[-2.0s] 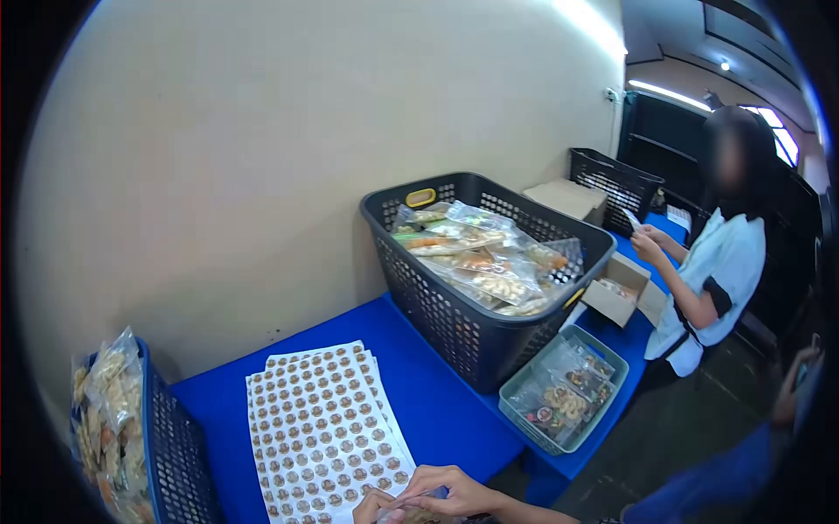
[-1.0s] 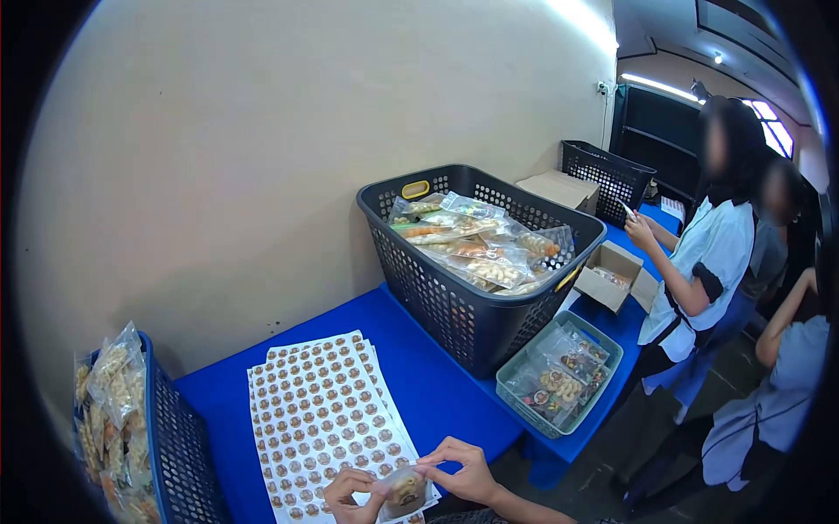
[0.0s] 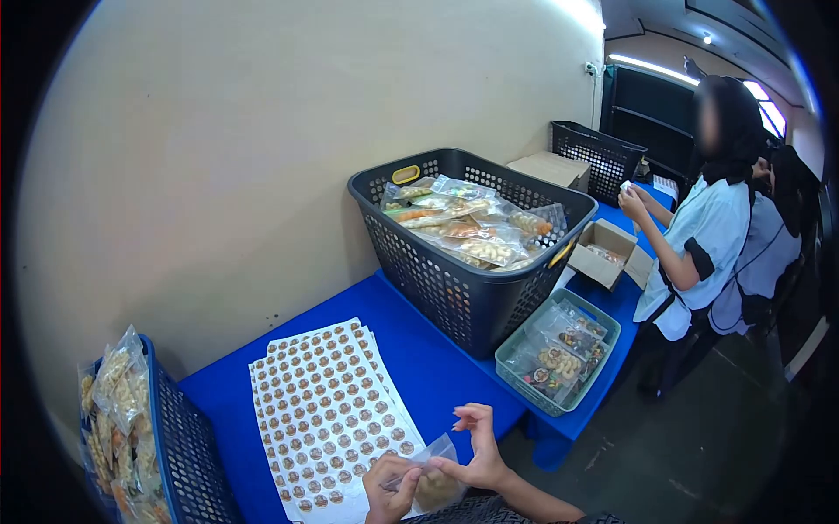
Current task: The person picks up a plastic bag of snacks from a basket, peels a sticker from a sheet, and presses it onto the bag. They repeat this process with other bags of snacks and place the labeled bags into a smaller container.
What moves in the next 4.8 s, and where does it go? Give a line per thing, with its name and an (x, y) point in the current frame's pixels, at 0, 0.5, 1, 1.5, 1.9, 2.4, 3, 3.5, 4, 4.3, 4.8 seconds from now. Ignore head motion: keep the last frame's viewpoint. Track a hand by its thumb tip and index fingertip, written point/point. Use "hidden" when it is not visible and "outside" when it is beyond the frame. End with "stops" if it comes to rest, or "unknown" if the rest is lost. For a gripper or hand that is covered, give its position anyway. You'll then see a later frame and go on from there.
clear bag of pale puffed snacks: (431, 482) (461, 473) (509, 437) (554, 417) (556, 393) (563, 353) (596, 326) (564, 339) hidden hidden hidden
left hand: (417, 470)/(412, 463) (465, 475)/(454, 459) (510, 438)/(498, 430) (564, 418)/(533, 415) (587, 392)/(558, 382) (568, 342)/(560, 341) (532, 365)/(521, 362) (548, 447)/(528, 450) outside unknown
right hand: (443, 442)/(444, 431) (477, 452)/(478, 453) (519, 437)/(513, 429) (570, 414)/(562, 404) (592, 386)/(583, 371) (571, 339)/(564, 343) (610, 304)/(602, 310) (575, 349)/(570, 328) (509, 425)/(500, 394) outside outside

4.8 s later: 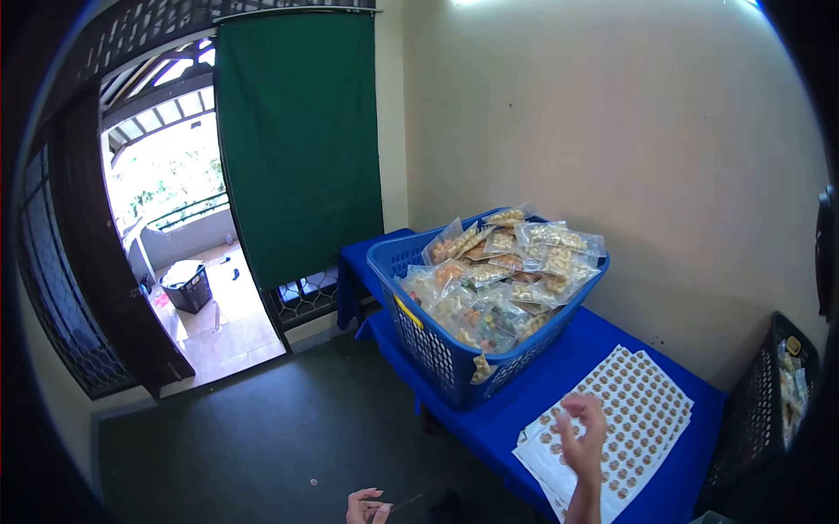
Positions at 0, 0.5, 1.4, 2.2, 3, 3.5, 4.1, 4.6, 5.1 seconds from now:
clear bag of yellow and green candies: hidden hidden (503, 390) (494, 416) (546, 421) (622, 459) (624, 453) (592, 451) (602, 466)
round brown logo sticker: hidden hidden hidden hidden (587, 446) (614, 474) (615, 467) (584, 455) (587, 471)
left hand: (385, 506)/(375, 490) (389, 370)/(385, 360) (422, 378)/(452, 389) (485, 430)/(499, 417) (547, 436)/(551, 415) (604, 484)/(620, 458) (615, 460)/(625, 451) (584, 447)/(590, 442) (595, 461)/(598, 456)
right hand: (559, 417)/(566, 408) (505, 304)/(504, 292) (442, 407)/(437, 413) (552, 468)/(558, 466) (595, 445)/(603, 443) (629, 474)/(643, 473) (614, 470)/(625, 486) (592, 445)/(591, 449) (597, 466)/(603, 470)

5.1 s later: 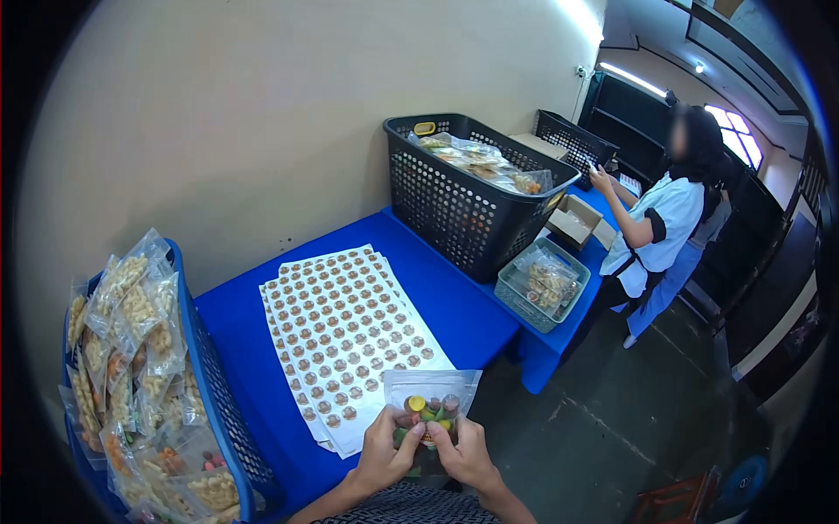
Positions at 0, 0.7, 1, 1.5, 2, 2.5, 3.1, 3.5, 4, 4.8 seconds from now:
clear bag of yellow and green candies: (429, 419) (586, 402) (623, 397) (616, 371) (564, 337) (531, 344) (549, 316) (559, 286) (569, 262) (590, 260)
round brown logo sticker: (429, 436) (587, 416) (622, 409) (615, 381) (567, 348) (533, 353) (553, 321) (561, 287) (572, 265) hidden
left hand: (420, 427)/(412, 419) (580, 408)/(574, 403) (621, 399)/(612, 394) (613, 375)/(609, 368) (558, 327)/(551, 319) (519, 322)/(515, 327) (535, 298)/(529, 295) (549, 268)/(547, 267) (555, 254)/(552, 254) (581, 255)/(580, 257)
right hand: (428, 427)/(431, 415) (596, 410)/(591, 394) (629, 405)/(626, 388) (619, 372)/(612, 365) (565, 349)/(561, 330) (533, 320)/(524, 315) (546, 293)/(541, 292) (551, 266)/(551, 267) (568, 244)/(564, 246) (594, 252)/(578, 243)

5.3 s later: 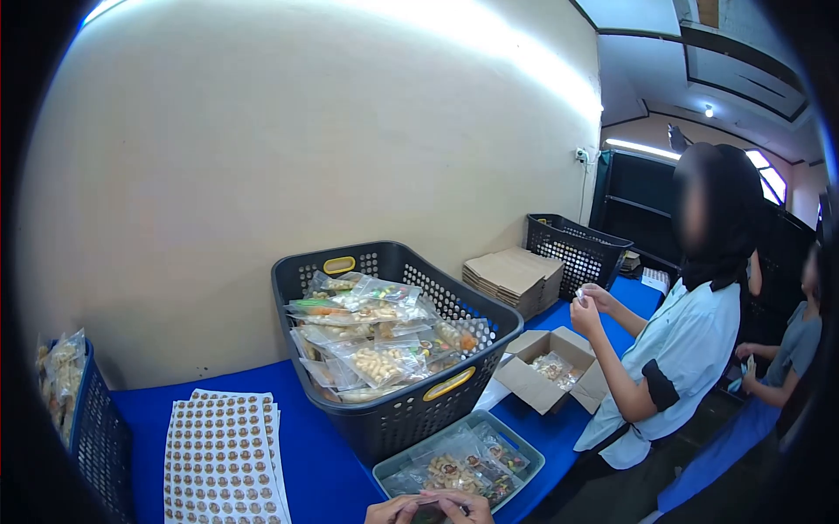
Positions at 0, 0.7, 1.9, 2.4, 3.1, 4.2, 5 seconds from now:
clear bag of yellow and green candies: (429, 514) (441, 489) hidden hidden hidden hidden hidden
left hand: (418, 505)/(428, 501) (424, 493)/(414, 489) unknown
right hand: (441, 501)/(431, 495) (434, 497)/(439, 485) outside unknown

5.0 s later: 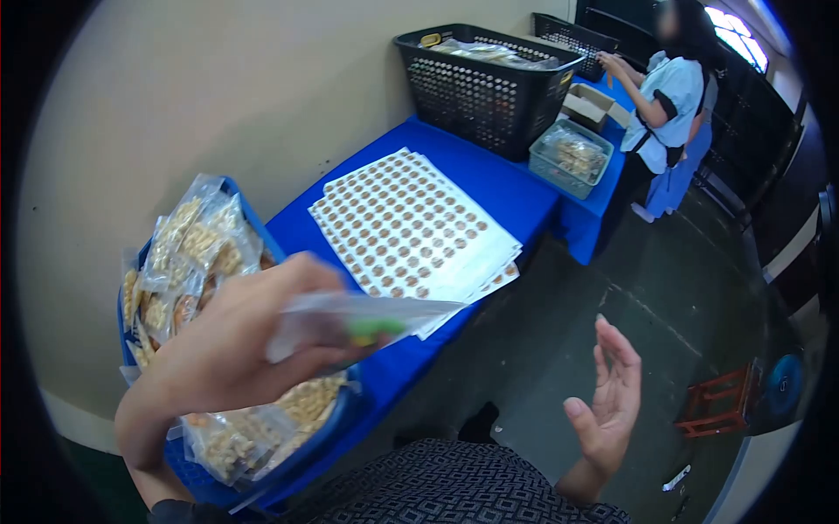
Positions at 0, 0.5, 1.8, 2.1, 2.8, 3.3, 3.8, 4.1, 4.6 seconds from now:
clear bag of pink and green candies: (361, 325) (707, 309) (372, 284) (379, 279) (563, 198) (625, 198) (633, 191) (626, 165) (602, 131)
round brown logo sticker: hidden hidden (421, 292) (421, 294) (571, 211) (629, 210) (634, 203) (626, 174) (603, 140)
left hand: (338, 357)/(335, 307) (717, 317)/(722, 288) (388, 299)/(378, 294) (396, 293)/(383, 288) (580, 222)/(551, 204) (633, 215)/(616, 205) (634, 199)/(626, 198) (627, 172)/(620, 171) (601, 138)/(595, 143)
right hand: (571, 403)/(616, 330) (684, 348)/(690, 321) (422, 286)/(425, 285) (425, 289)/(426, 288) (578, 201)/(583, 194) (636, 202)/(641, 197) (636, 197)/(631, 213) (630, 167)/(625, 185) (608, 131)/(602, 142)

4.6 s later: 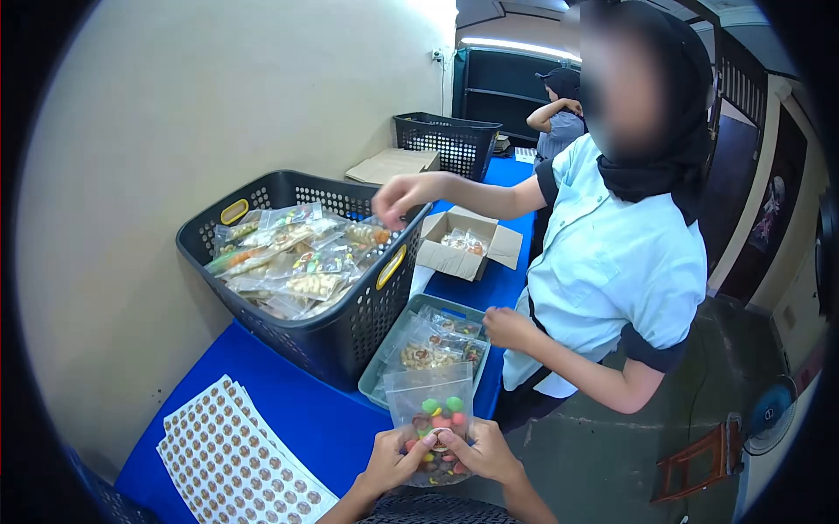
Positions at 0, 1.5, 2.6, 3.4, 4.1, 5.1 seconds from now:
clear bag of pink and green candies: (434, 424) (258, 518) (317, 519) outside (354, 519) (447, 446)
round brown logo sticker: (437, 439) hidden hidden hidden hidden (459, 443)
left hand: (433, 438)/(426, 439) (222, 521)/(227, 519) (289, 511)/(288, 519) outside outside/(353, 523) (454, 452)/(437, 440)
right hand: (441, 434)/(438, 436) (231, 512)/(228, 512) (308, 497)/(307, 491) outside/(322, 516) outside/(358, 520) (472, 435)/(454, 414)

